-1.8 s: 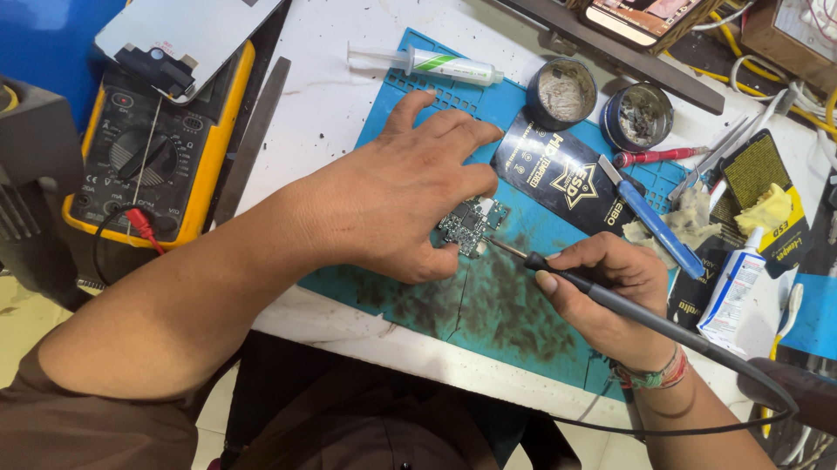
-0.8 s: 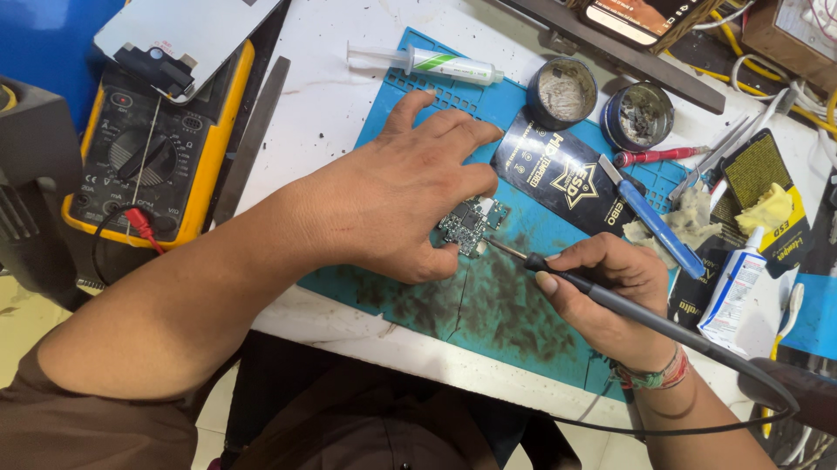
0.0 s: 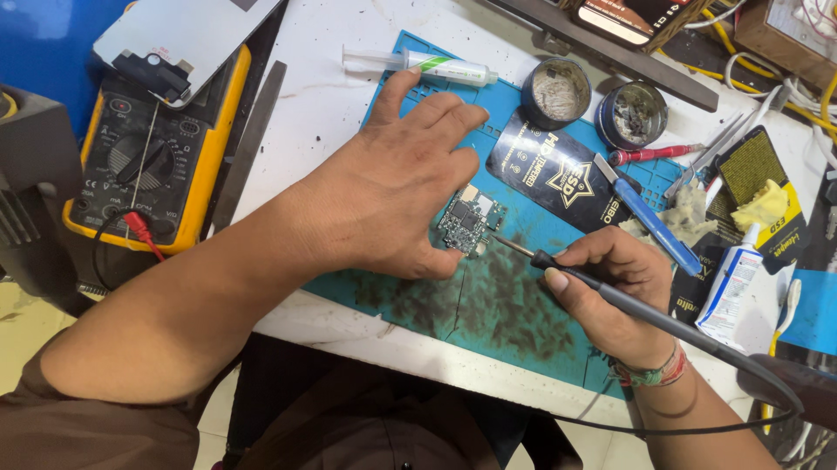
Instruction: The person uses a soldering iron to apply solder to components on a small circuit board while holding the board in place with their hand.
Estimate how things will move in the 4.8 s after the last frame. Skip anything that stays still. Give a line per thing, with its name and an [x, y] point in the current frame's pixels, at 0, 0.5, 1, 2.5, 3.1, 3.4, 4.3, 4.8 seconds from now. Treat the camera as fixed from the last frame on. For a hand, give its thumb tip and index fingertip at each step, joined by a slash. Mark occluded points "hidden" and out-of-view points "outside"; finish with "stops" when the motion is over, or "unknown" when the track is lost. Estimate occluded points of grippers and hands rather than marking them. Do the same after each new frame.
left hand: [453, 262]/[447, 166] [439, 252]/[469, 191] [440, 247]/[477, 190] [444, 255]/[464, 193] stops
right hand: [556, 275]/[564, 265] [554, 279]/[564, 267] [546, 283]/[555, 272] [539, 286]/[549, 274] stops

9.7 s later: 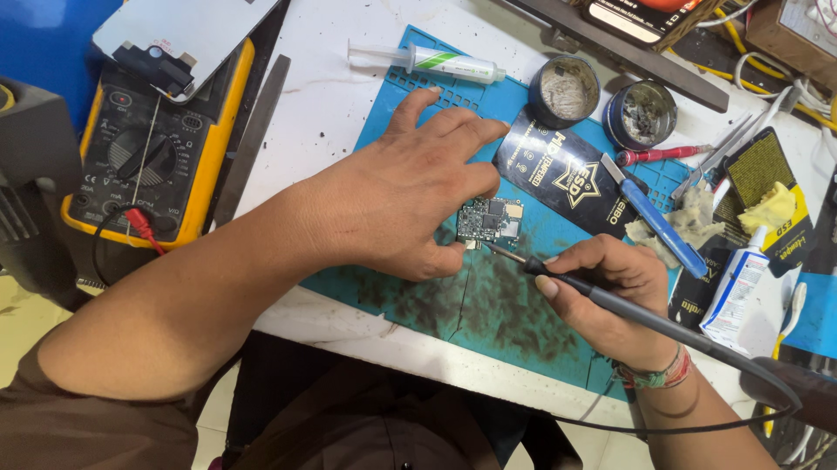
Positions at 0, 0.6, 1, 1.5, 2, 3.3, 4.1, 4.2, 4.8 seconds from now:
small green circuit board: [489, 221] [489, 221] [489, 221] [488, 221] [486, 219] [475, 236] [463, 249] [464, 251] [478, 266]
soldering iron: [630, 311] [629, 313] [630, 312] [649, 301] [652, 280] [564, 341] [565, 372] [565, 374] [571, 395]
left hand: [444, 256]/[470, 192] [444, 255]/[470, 192] [445, 256]/[469, 193] [447, 254]/[473, 192] [449, 245]/[462, 194] [461, 264]/[485, 206] [446, 301]/[456, 282] [448, 303]/[459, 283] [456, 324]/[469, 302]
right hand: [546, 286]/[553, 274] [546, 288]/[554, 274] [546, 286]/[553, 275] [578, 265]/[584, 256] [591, 231]/[599, 231] [524, 305]/[534, 292] [515, 325]/[525, 319] [515, 328]/[525, 323] [525, 351]/[538, 343]

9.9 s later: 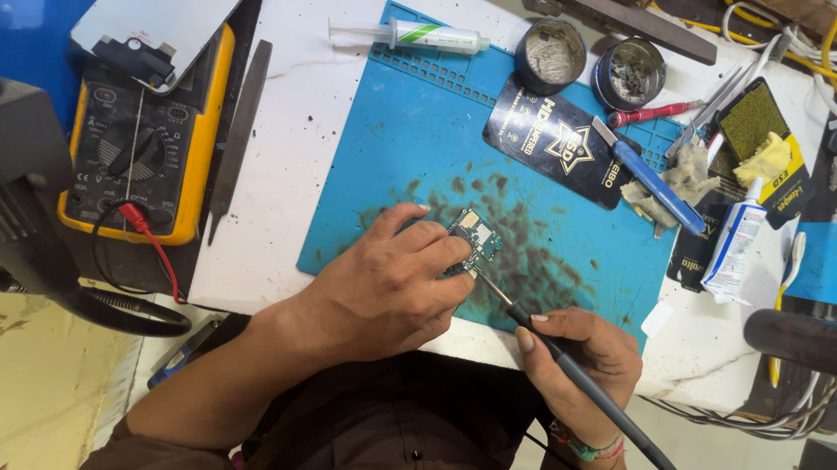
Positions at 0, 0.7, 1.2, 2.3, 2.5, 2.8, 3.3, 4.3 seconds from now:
left hand: [448, 308]/[456, 286] [448, 308]/[455, 285] [449, 307]/[456, 285] [449, 307]/[455, 286] [449, 305]/[459, 282] [450, 294]/[453, 237] [449, 293]/[461, 242] [448, 294]/[433, 294]

